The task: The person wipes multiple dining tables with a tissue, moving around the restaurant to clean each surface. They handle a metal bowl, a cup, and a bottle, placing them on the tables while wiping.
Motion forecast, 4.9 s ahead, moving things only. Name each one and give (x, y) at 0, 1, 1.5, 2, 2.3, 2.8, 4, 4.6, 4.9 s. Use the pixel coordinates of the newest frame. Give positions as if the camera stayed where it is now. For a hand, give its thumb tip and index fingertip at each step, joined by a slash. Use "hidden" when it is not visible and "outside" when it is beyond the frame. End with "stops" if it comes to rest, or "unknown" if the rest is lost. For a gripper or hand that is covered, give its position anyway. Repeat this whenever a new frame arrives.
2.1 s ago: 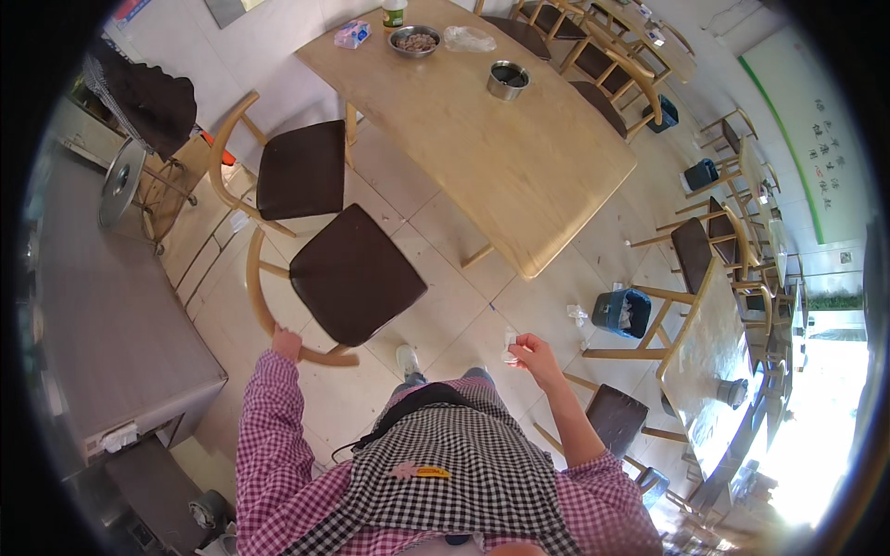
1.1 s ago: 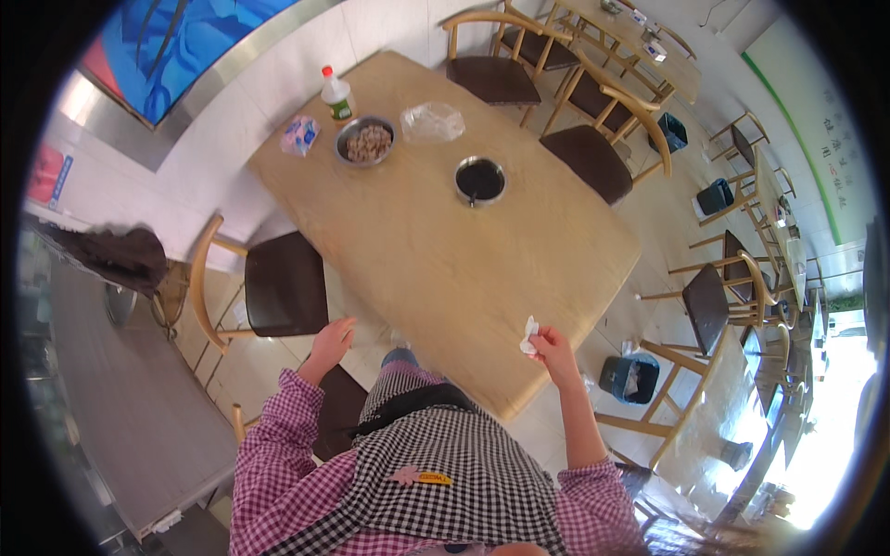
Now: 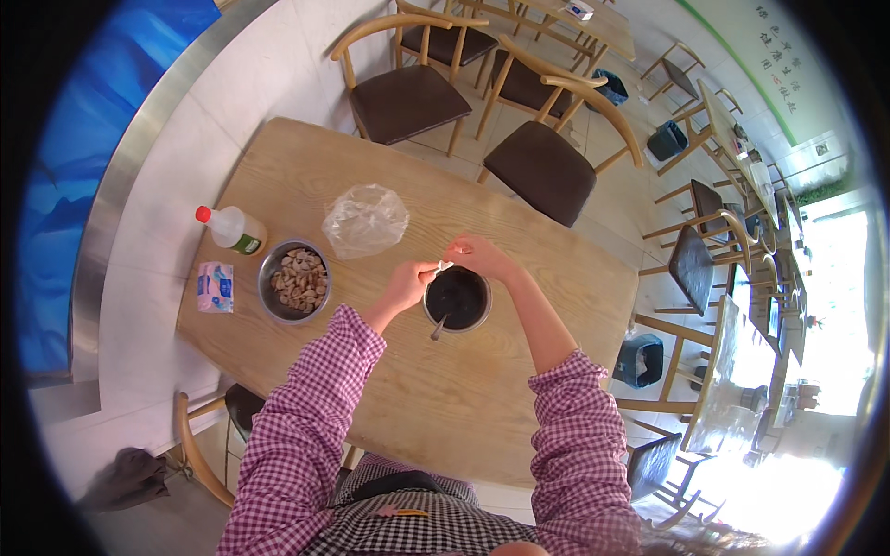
crumpled white tissue: (442, 267) (479, 350) (480, 347) (505, 346) (493, 362) (506, 391) hidden hidden hidden
steel pot of dark sauce: (456, 299) (478, 323) (473, 321) (490, 321) (496, 333) stops
clear plastic bag: (366, 221) (366, 221) (366, 221) (366, 221) (366, 221) (366, 221) (366, 221) (354, 236) (624, 344)
left hand: (434, 274)/(437, 264) (458, 353)/(455, 335) (452, 279)/(448, 272) (457, 316)/(453, 317) (465, 342)/(460, 344) (438, 355)/(439, 354) (329, 353)/(330, 350) (319, 367)/(328, 368) (359, 400)/(365, 402)
right hand: (448, 262)/(449, 258) (486, 336)/(485, 344) (485, 332)/(485, 339) (510, 333)/(507, 338) (504, 353)/(499, 354) (520, 392)/(513, 385) (592, 402)/(597, 397) (369, 275)/(369, 262) (614, 387)/(622, 392)

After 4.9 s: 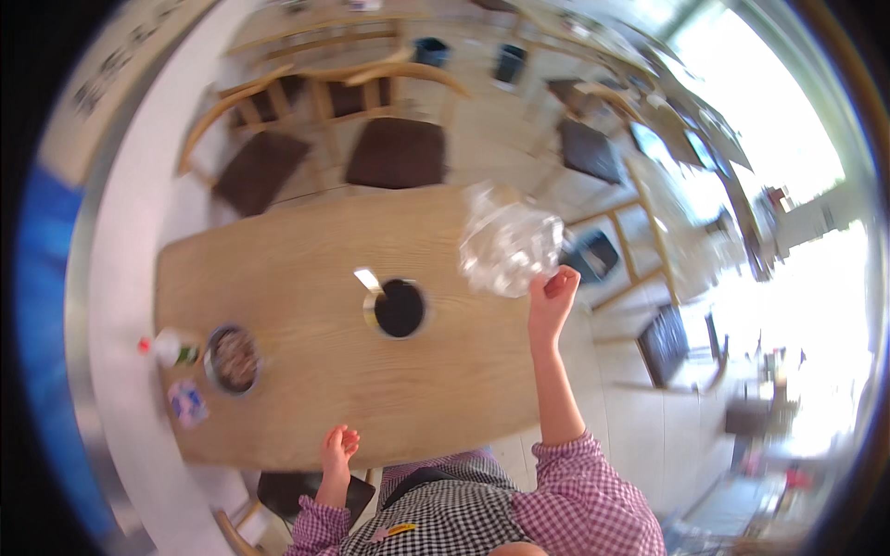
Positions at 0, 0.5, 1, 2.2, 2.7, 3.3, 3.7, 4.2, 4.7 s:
clear plastic bag: (509, 243) (547, 356) (495, 310) (466, 305) (476, 306) hidden hidden hidden hidden
wooden dining table: (355, 331) (355, 331) (355, 331) (355, 331) (355, 331) (355, 331) (342, 320) (350, 322) (361, 314)
left hand: (339, 429)/(346, 428) (397, 437)/(401, 438) (398, 447)/(400, 449) (407, 456)/(408, 458) (423, 446)/(424, 451) (410, 425)/(412, 421) (281, 460)/(282, 465) (258, 454)/(267, 448) (269, 453)/(265, 449)
right hand: (533, 286)/(544, 286) (549, 358)/(550, 357) (487, 322)/(490, 313) (467, 326)/(463, 321) (475, 328)/(472, 329) (483, 331)/(478, 325) (527, 332)/(541, 318) (543, 341)/(548, 349) (540, 338)/(545, 340)

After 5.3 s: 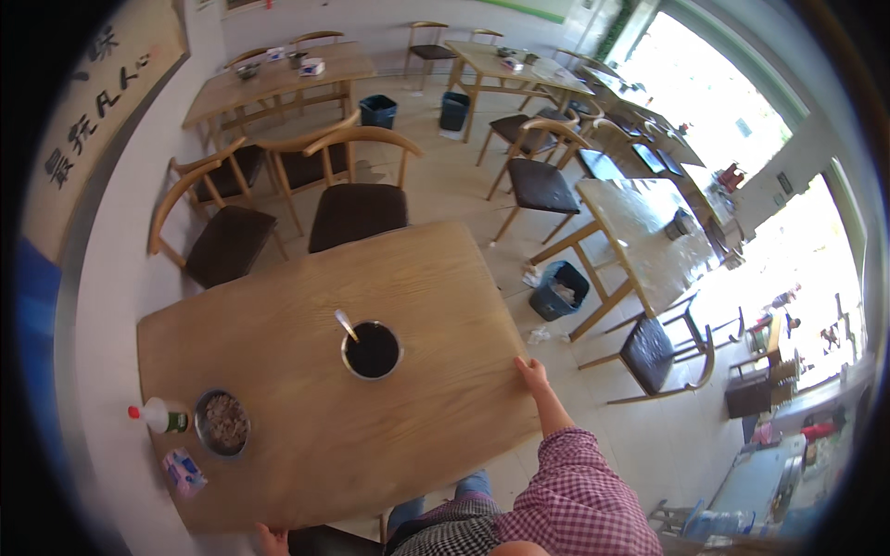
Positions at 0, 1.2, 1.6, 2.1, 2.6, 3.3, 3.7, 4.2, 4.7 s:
steel pot of dark sauce: (371, 350) (371, 350) (371, 350) (371, 350) (371, 350) (361, 343) (249, 346) (145, 381) (146, 409)
wooden dining table: (334, 378) (327, 384) (320, 374) (331, 368) (329, 366) (315, 371) stops
left hand: (272, 520)/(269, 516) (267, 519)/(277, 515) (265, 516)/(276, 510) (257, 518)/(273, 513) (263, 520)/(280, 517) outside (205, 497)/(197, 497) (201, 487)/(192, 487) (203, 486)/(196, 485)
right hand: (516, 360)/(527, 363) (523, 341)/(526, 345) (517, 339)/(523, 342) (509, 348)/(524, 345) (416, 350)/(418, 348) (394, 335)/(398, 332) (299, 330)/(304, 328) (175, 364)/(179, 362) (171, 389)/(175, 386)

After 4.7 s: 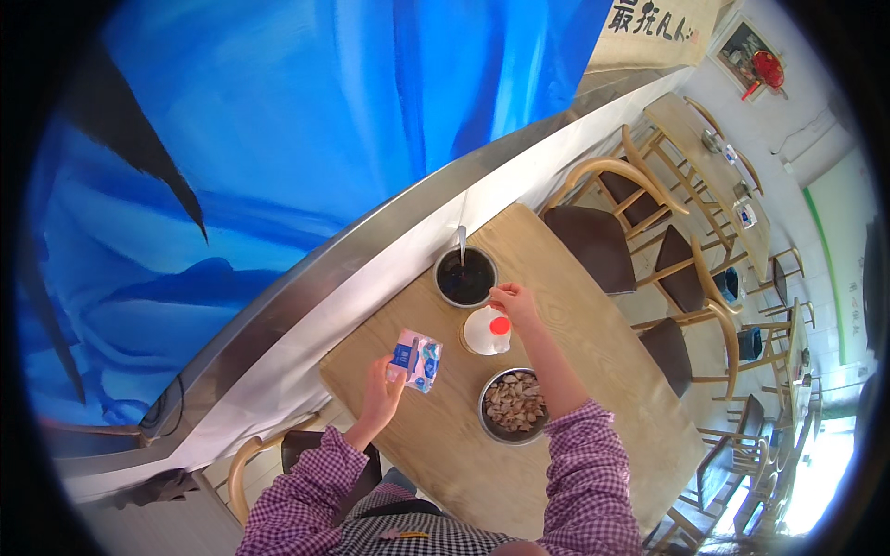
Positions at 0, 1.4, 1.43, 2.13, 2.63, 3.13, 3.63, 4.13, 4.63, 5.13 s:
pink and blue tissue pack: (414, 360) (360, 434) (359, 435) (378, 426) (352, 443) (346, 447) (434, 467) outside outside (645, 555)
steel bowl of garlic cloves: (515, 404) (459, 416) (448, 413) (408, 341) stops
plastic bottle with red cap: (488, 331) (488, 331) (488, 331) (484, 330) (452, 417) (332, 367) (342, 368) stops
left hand: (404, 376)/(392, 359) (346, 445)/(339, 428) (346, 445)/(337, 428) (365, 438)/(358, 421) (345, 455)/(337, 441) (341, 458)/(331, 445) (420, 473)/(420, 467) outside outside outside
right hand: (493, 288)/(494, 289) (489, 429)/(495, 425) (477, 425)/(483, 422) (497, 340)/(509, 336) (465, 410)/(477, 405) (343, 383)/(342, 366) (471, 488)/(477, 473) outside outside outside

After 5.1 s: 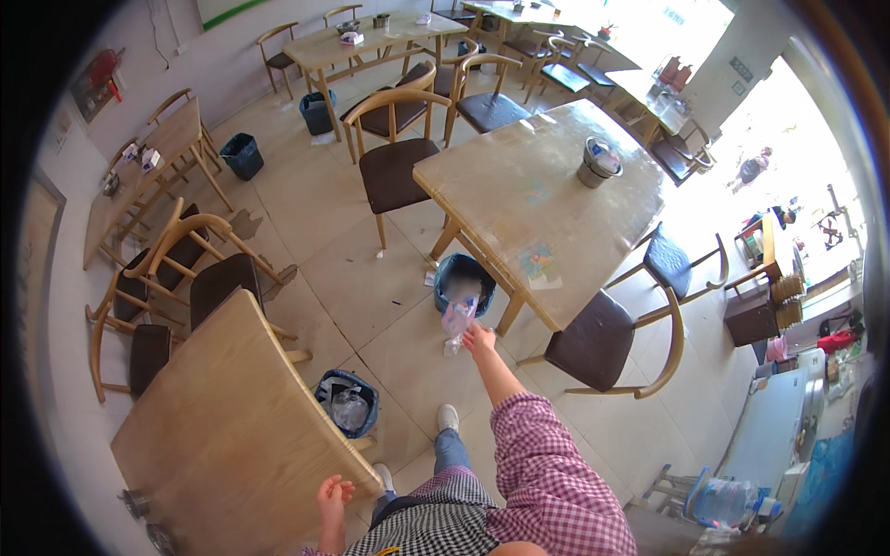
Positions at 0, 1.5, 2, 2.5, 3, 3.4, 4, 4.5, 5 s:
wooden chair with brown seat: (179, 250) (179, 250) (179, 250) (173, 243) (175, 255) (131, 207) stops
pink and blue tissue pack: (149, 160) (149, 160) (149, 160) (149, 160) (149, 164) (141, 146) (146, 142) stops
left hand: (337, 484)/(339, 477) (228, 234)/(234, 232) (190, 211)/(181, 214) (190, 226)/(185, 242) (201, 251)/(203, 266) (145, 200)/(147, 204) (145, 147)/(150, 147) (138, 166)/(139, 168) (140, 170)/(139, 173)
right hand: (470, 322)/(475, 324) (382, 207)/(381, 211) (300, 136)/(302, 138) (198, 137)/(200, 142) (162, 160)/(165, 158) (149, 147)/(150, 148) (146, 142)/(149, 143) (141, 157)/(146, 158) (146, 156)/(151, 153)

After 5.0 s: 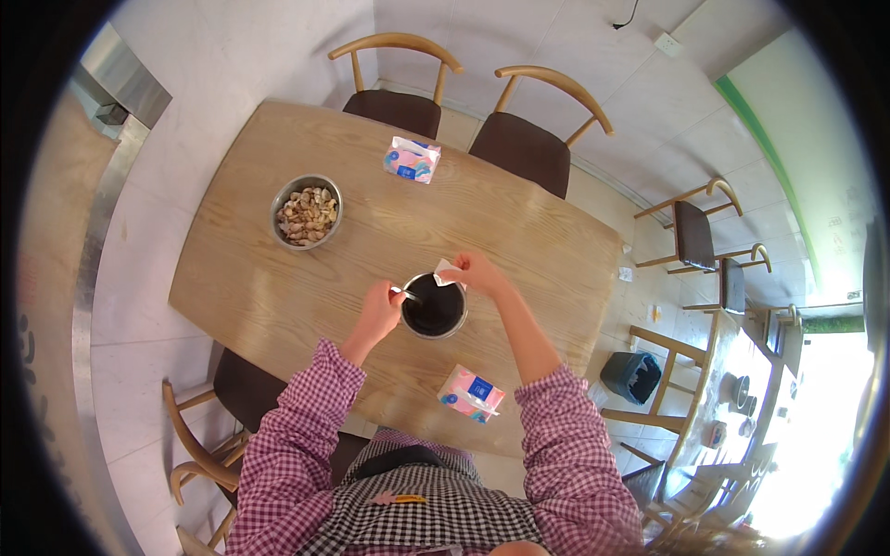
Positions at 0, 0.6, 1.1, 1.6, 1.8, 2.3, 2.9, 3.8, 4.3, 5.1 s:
white tissue: (446, 272) (461, 317) (464, 307) (443, 340) (433, 356) (426, 388) (433, 343) (412, 339) (449, 321) (517, 350)
metal spoon: (405, 293) (405, 293) (405, 293) (405, 293) (405, 293) (405, 293) (415, 343) (410, 337) (401, 318) (402, 306)
left hand: (402, 294)/(395, 296) (406, 333)/(404, 339) (410, 320)/(407, 324) (407, 319)/(409, 327) (390, 321)/(401, 331) (419, 383)/(420, 385) (410, 350)/(409, 352) (398, 356)/(404, 349) (366, 314)/(358, 313) (411, 331)/(406, 329)
right hand: (440, 274)/(456, 273) (458, 314)/(460, 323) (460, 306)/(465, 314) (444, 335)/(440, 338) (446, 348)/(436, 347) (434, 384)/(434, 381) (438, 346)/(444, 339) (416, 338)/(415, 331) (459, 321)/(459, 314) (521, 349)/(521, 345)

